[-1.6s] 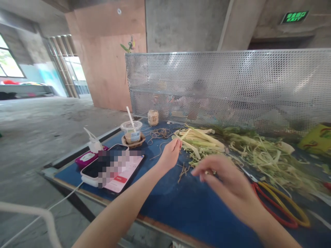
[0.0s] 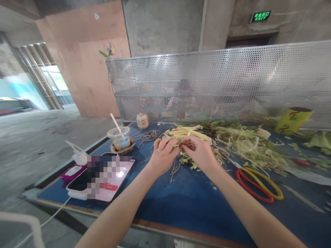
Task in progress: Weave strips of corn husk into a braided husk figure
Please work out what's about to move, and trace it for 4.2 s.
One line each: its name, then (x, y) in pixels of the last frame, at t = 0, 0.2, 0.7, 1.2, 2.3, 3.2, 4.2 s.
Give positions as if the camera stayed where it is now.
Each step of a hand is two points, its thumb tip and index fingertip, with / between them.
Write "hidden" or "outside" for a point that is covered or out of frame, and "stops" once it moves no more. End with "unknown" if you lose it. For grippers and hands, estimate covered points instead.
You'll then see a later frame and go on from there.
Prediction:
bunch of pale yellow corn husk strips: (180, 141) (179, 142) (183, 137) (188, 142) (208, 169) (198, 157) (206, 173)
left hand: (175, 150)/(178, 151) (173, 151)/(176, 151) (175, 130)/(175, 140) (182, 143)/(182, 153) (187, 152)/(190, 165) (189, 157)/(189, 158) (188, 154)/(197, 154)
right hand: (183, 147)/(181, 145) (183, 149)/(179, 146) (177, 143)/(179, 121) (191, 144)/(191, 144) (190, 149)/(190, 145) (189, 150)/(188, 148) (192, 148)/(193, 150)

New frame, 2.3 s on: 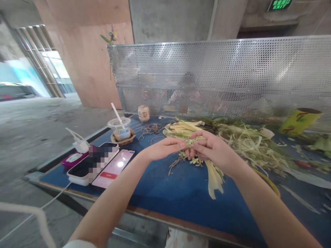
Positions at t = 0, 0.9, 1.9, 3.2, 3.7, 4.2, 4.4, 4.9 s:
bunch of pale yellow corn husk strips: (208, 164) (198, 152) (206, 168) (200, 181) (205, 176) (202, 171) (202, 169) (210, 169)
left hand: (188, 146)/(190, 159) (190, 151)/(189, 153) (188, 148)/(199, 149) (192, 152)/(188, 150) (193, 156)/(198, 162) (189, 151)/(196, 150) (189, 146)/(189, 145) (190, 150)/(193, 148)
right hand: (191, 143)/(191, 140) (190, 144)/(189, 142) (194, 143)/(194, 145) (196, 140)/(195, 145) (198, 142)/(199, 149) (198, 141)/(198, 145) (199, 141)/(201, 145) (197, 144)/(199, 149)

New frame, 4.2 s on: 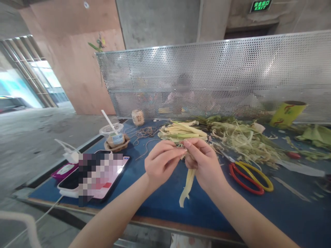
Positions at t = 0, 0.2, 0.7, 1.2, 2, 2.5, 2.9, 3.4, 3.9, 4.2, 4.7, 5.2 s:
bunch of pale yellow corn husk strips: (191, 172) (191, 170) (198, 170) (198, 173) (190, 157) (198, 161) (199, 169) (196, 169) (196, 165) (190, 161) (189, 164) (187, 165)
left hand: (179, 153)/(184, 152) (178, 148)/(178, 147) (180, 152)/(181, 149) (184, 168)/(182, 134) (183, 155)/(166, 118) (183, 152)/(169, 120) (182, 151)/(169, 119) (181, 149)/(172, 129) (183, 148)/(177, 128) (184, 149)/(180, 132) (184, 150)/(181, 137) (182, 150)/(182, 142)
right hand: (185, 142)/(187, 147) (187, 142)/(189, 146) (185, 145)/(188, 150) (185, 166)/(189, 166) (181, 157)/(184, 161) (183, 149)/(185, 152) (183, 148)/(184, 151) (184, 148)/(183, 150) (187, 148)/(185, 146) (188, 147)/(188, 151) (188, 151)/(187, 155) (189, 155)/(188, 158)

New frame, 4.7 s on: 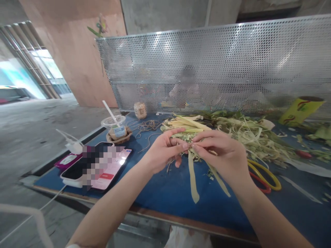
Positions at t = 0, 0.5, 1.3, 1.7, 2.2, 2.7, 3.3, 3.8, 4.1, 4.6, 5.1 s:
bunch of pale yellow corn husk strips: (195, 160) (193, 161) (195, 164) (194, 165) (191, 164) (187, 162) (190, 158) (194, 155) (194, 154) (194, 156) (204, 166)
left hand: (191, 145)/(187, 131) (187, 145)/(187, 136) (191, 147)/(166, 114) (190, 145)/(163, 113) (189, 146)/(164, 115) (188, 143)/(168, 114) (187, 139)/(177, 126) (187, 144)/(180, 123) (187, 146)/(186, 129) (185, 148)/(186, 150) (189, 155)/(192, 158)
right hand: (195, 146)/(194, 150) (195, 150)/(195, 154) (197, 147)/(196, 152) (199, 150)/(197, 154) (198, 150)/(193, 149) (198, 151)/(193, 152) (195, 155)/(198, 160) (199, 146)/(203, 150) (200, 143)/(202, 147) (191, 151)/(190, 148) (197, 149)/(199, 137)

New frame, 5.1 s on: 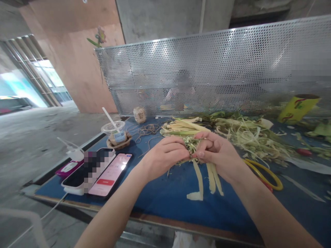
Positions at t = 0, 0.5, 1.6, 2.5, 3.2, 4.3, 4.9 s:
left hand: (187, 158)/(190, 160) (186, 152)/(186, 150) (182, 154)/(186, 153) (191, 151)/(183, 133) (187, 149)/(183, 131) (192, 155)/(172, 118) (191, 154)/(168, 118)
right hand: (195, 151)/(196, 140) (192, 150)/(193, 146) (193, 148)/(194, 150) (194, 147)/(193, 142) (192, 147)/(191, 141) (195, 157)/(190, 148) (193, 152)/(190, 150)

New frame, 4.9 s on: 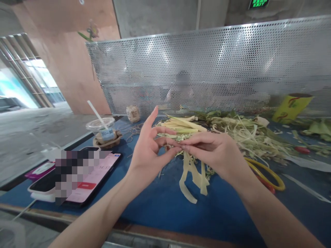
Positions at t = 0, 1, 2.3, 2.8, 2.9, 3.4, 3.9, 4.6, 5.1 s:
bunch of pale yellow corn husk strips: (191, 167) (188, 163) (183, 175) (183, 175) (183, 175) (184, 175) (183, 175) (179, 173) (179, 169)
left hand: (182, 149)/(157, 108) (184, 149)/(177, 126) (183, 152)/(188, 138) (185, 158)/(186, 137) (185, 158)/(186, 137) (185, 159)/(186, 138) (186, 160)/(186, 141) (185, 152)/(183, 133) (185, 150)/(169, 119)
right hand: (185, 147)/(182, 144) (186, 144)/(184, 143) (194, 150)/(188, 156) (194, 149)/(188, 154) (194, 149)/(188, 155) (191, 150)/(188, 154) (193, 150)/(190, 154) (191, 146)/(184, 152) (190, 145)/(187, 151)

